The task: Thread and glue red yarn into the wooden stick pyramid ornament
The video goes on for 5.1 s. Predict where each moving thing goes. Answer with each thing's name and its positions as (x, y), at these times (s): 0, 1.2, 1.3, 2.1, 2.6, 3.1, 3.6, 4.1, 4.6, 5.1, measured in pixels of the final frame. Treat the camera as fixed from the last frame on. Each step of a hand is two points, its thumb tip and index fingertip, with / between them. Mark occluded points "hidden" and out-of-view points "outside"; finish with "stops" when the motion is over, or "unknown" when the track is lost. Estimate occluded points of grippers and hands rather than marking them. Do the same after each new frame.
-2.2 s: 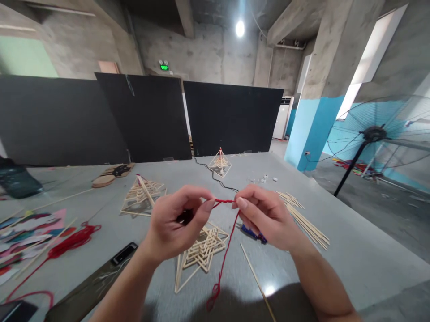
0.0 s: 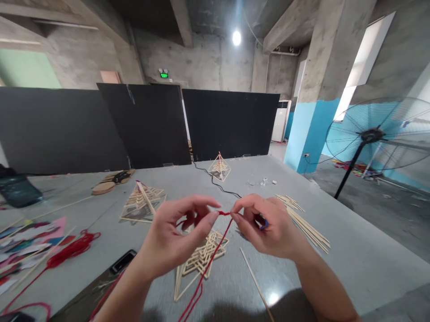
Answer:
red yarn strand: (225, 214) (227, 216) (227, 215) (225, 217) (226, 209) (225, 205) stops
left hand: (213, 212)/(220, 209) (221, 218)/(227, 224) (221, 217)/(228, 223) (220, 221)/(228, 223) (220, 214)/(226, 215) (219, 212)/(227, 211) (219, 211)/(225, 208) (220, 213)/(226, 210) (214, 207)/(219, 208) (218, 209)/(226, 198)
right hand: (232, 221)/(232, 216) (231, 224)/(232, 218) (231, 222)/(231, 217) (229, 223)/(228, 220) (233, 216)/(230, 213) (232, 215)/(229, 210) (232, 213)/(229, 207) (231, 213)/(228, 210) (234, 207)/(234, 208) (230, 212)/(228, 209)

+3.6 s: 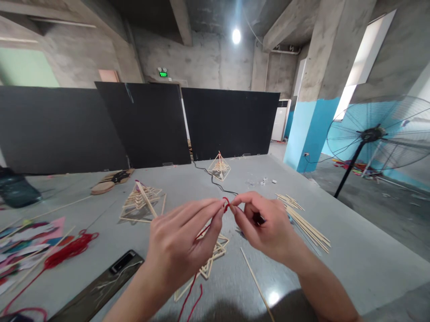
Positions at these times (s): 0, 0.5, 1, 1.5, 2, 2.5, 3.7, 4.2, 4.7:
red yarn strand: (226, 204) (227, 207) (227, 207) (226, 205) (225, 212) (227, 215) (216, 209) (236, 190) (217, 214)
left hand: (220, 211)/(226, 208) (220, 213)/(226, 210) (214, 207)/(219, 208) (218, 209)/(226, 198) (218, 213)/(228, 207) (220, 217)/(223, 226) (190, 245)/(178, 256) unknown
right hand: (232, 213)/(229, 207) (231, 213)/(229, 210) (234, 207)/(234, 208) (230, 212)/(228, 209) (231, 212)/(228, 211) (233, 211)/(231, 213) (248, 189)/(246, 190) (268, 174)/(266, 177) (240, 203)/(240, 204)

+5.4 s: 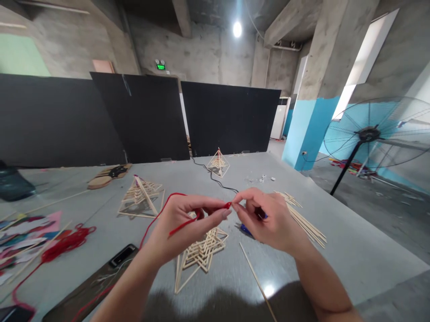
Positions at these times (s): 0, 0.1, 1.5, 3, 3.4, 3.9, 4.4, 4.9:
red yarn strand: (228, 206) (226, 203) (228, 204) (226, 202) (227, 203) (221, 196) (227, 193) (251, 217)
left hand: (229, 211)/(230, 212) (228, 208)/(228, 208) (223, 205)/(228, 207) (219, 200)/(222, 198) (220, 200)/(224, 199) (215, 196)/(218, 194) (215, 195)/(216, 195) (196, 210)/(216, 186)
right hand: (235, 209)/(234, 204) (239, 204)/(238, 199) (235, 207)/(233, 205) (239, 205)/(242, 206) (230, 209)/(232, 203) (232, 213)/(233, 206) (253, 195)/(253, 201) (282, 167)/(285, 187)

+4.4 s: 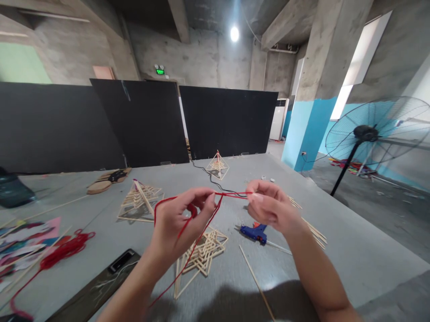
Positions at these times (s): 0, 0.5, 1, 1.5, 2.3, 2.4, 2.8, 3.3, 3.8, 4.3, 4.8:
red yarn strand: (224, 195) (248, 219) (231, 253) (248, 205) (218, 205) (222, 200) (251, 219) (238, 222) (222, 210) (226, 209) (233, 202)
left hand: (212, 197)/(213, 198) (193, 213)/(213, 188) (238, 227)/(241, 227) (218, 215)/(227, 209) (178, 175)/(177, 174) (161, 169)/(159, 168) (196, 233)/(204, 197) (237, 229)/(235, 232) (217, 215)/(224, 210) (219, 218)/(223, 214) (212, 212)/(222, 208)
right hand: (249, 197)/(250, 203) (277, 169)/(281, 188) (231, 215)/(236, 227) (279, 165)/(279, 181) (253, 209)/(251, 227) (272, 201)/(274, 223) (252, 183)/(247, 196) (244, 181)/(240, 196) (231, 211)/(225, 210) (230, 214)/(225, 211) (237, 196)/(236, 201)

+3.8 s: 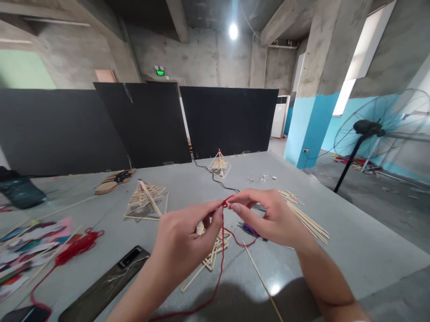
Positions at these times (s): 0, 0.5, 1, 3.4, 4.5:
red yarn strand: (224, 206) (228, 205) (235, 198) (231, 200) (225, 206)
left hand: (220, 210)/(227, 206) (221, 213)/(226, 210) (215, 208)/(224, 204) (197, 231)/(197, 212) (223, 202)/(226, 210)
right hand: (233, 206)/(227, 206) (232, 210)/(227, 207) (238, 192)/(238, 198) (235, 194)/(237, 197) (230, 208)/(232, 204)

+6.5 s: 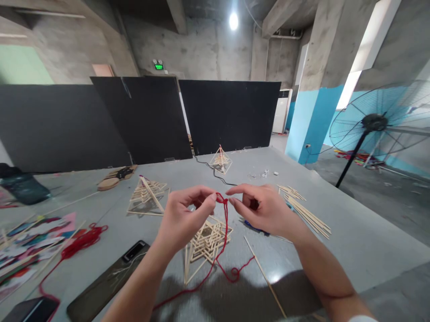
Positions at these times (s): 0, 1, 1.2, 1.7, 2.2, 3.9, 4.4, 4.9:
red yarn strand: (223, 200) (222, 200) (226, 196) (227, 200) (227, 199) (239, 185) (238, 215) (230, 204)
left hand: (215, 196)/(219, 204) (216, 194)/(219, 202) (211, 192)/(215, 199) (213, 186)/(221, 193) (225, 202)/(226, 209) unknown
right hand: (230, 202)/(225, 198) (230, 203)/(228, 203) (234, 197)/(232, 195) (235, 195)/(231, 192) (235, 194)/(232, 191) (261, 165)/(261, 167) (243, 194)/(243, 193) (246, 191)/(246, 190)

